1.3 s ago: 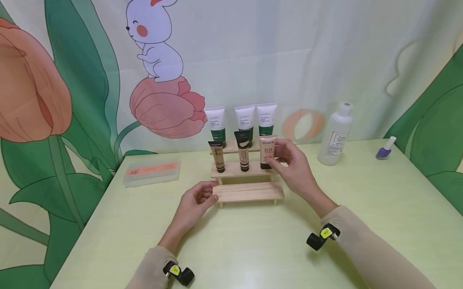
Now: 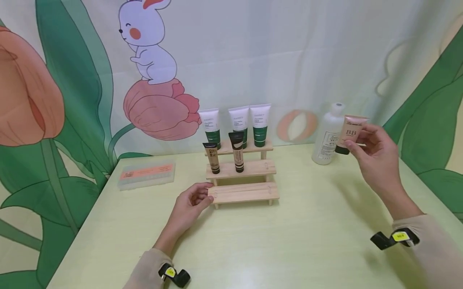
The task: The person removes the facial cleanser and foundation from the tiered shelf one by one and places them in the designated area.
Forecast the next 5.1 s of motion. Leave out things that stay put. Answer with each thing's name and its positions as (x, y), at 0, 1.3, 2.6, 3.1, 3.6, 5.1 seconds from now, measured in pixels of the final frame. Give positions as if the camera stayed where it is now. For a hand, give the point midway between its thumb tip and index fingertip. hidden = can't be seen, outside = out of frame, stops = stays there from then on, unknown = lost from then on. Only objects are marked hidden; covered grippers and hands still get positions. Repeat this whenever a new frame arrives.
pink BB cream tube: (349, 135) (377, 175) (372, 179) (373, 186) stops
right hand: (341, 135) (366, 171) (374, 168) (364, 147) (326, 140) (241, 151)

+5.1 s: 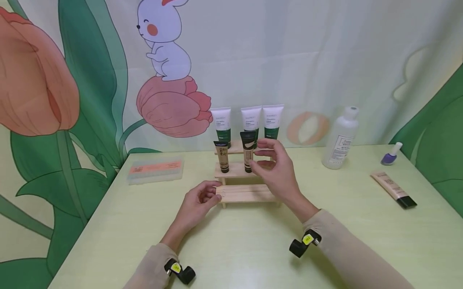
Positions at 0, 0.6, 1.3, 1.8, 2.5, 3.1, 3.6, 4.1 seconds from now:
beige foundation tube with black ends: (248, 151) (248, 151) (258, 145) (285, 136) (345, 134) (366, 149) (363, 169) (358, 182)
right hand: (251, 151) (247, 151) (255, 146) (281, 138) (334, 135) (353, 148) (351, 166) (345, 176)

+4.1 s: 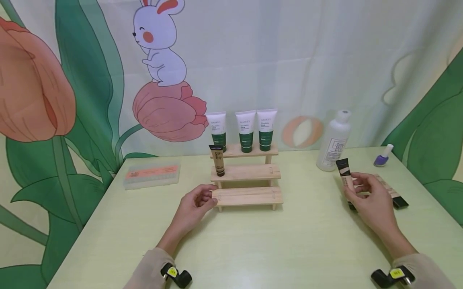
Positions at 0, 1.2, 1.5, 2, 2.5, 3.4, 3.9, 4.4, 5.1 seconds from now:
beige foundation tube with black ends: (347, 183) (347, 187) (348, 194) stops
small tan foundation tube: (218, 161) (218, 161) (218, 161) (218, 161) (218, 161) (218, 161) (218, 160) (234, 155) (289, 138)
right hand: (339, 178) (343, 176) (342, 171) (315, 157) (266, 153) (223, 155) (219, 156) (235, 152) (285, 136)

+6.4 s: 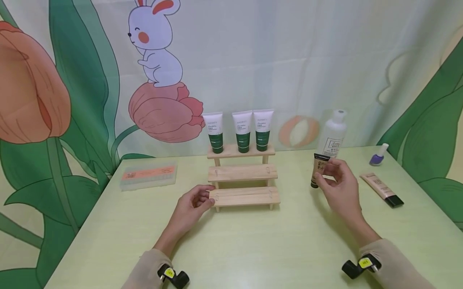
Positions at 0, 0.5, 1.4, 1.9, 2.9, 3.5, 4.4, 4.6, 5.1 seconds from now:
small tan foundation tube: (318, 170) (316, 184) (313, 192) (323, 197) stops
white and green cleanser tube: (263, 130) (263, 130) (263, 130) (263, 130) (263, 130) (263, 130) (274, 126) (286, 122) (323, 112)
right hand: (313, 166) (308, 176) (305, 181) (314, 170) (277, 133) (263, 130) (272, 127) (282, 122) (316, 112)

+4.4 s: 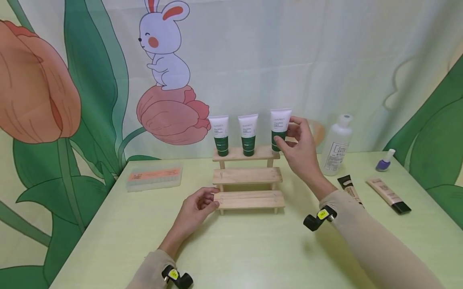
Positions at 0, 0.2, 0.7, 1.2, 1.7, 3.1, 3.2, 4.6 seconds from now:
white and green cleanser tube: (279, 129) (292, 125) (328, 116) (374, 116) (409, 124) (439, 221) (439, 226) (424, 244)
right hand: (277, 130) (288, 126) (321, 116) (363, 118) (395, 125) (422, 209) (421, 213) (419, 227)

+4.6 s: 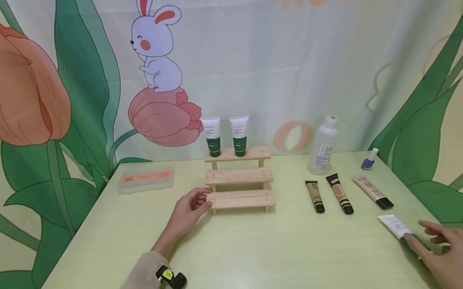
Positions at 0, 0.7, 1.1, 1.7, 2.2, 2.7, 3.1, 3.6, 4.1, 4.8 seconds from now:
white and green cleanser tube: (239, 136) (239, 136) (239, 136) (239, 136) (239, 136) (239, 136) (239, 136) (240, 136) (254, 131) (301, 132)
right hand: (401, 221) (389, 199) (353, 179) (306, 149) (273, 135) (252, 132) (242, 133) (240, 132) (253, 128) (296, 128)

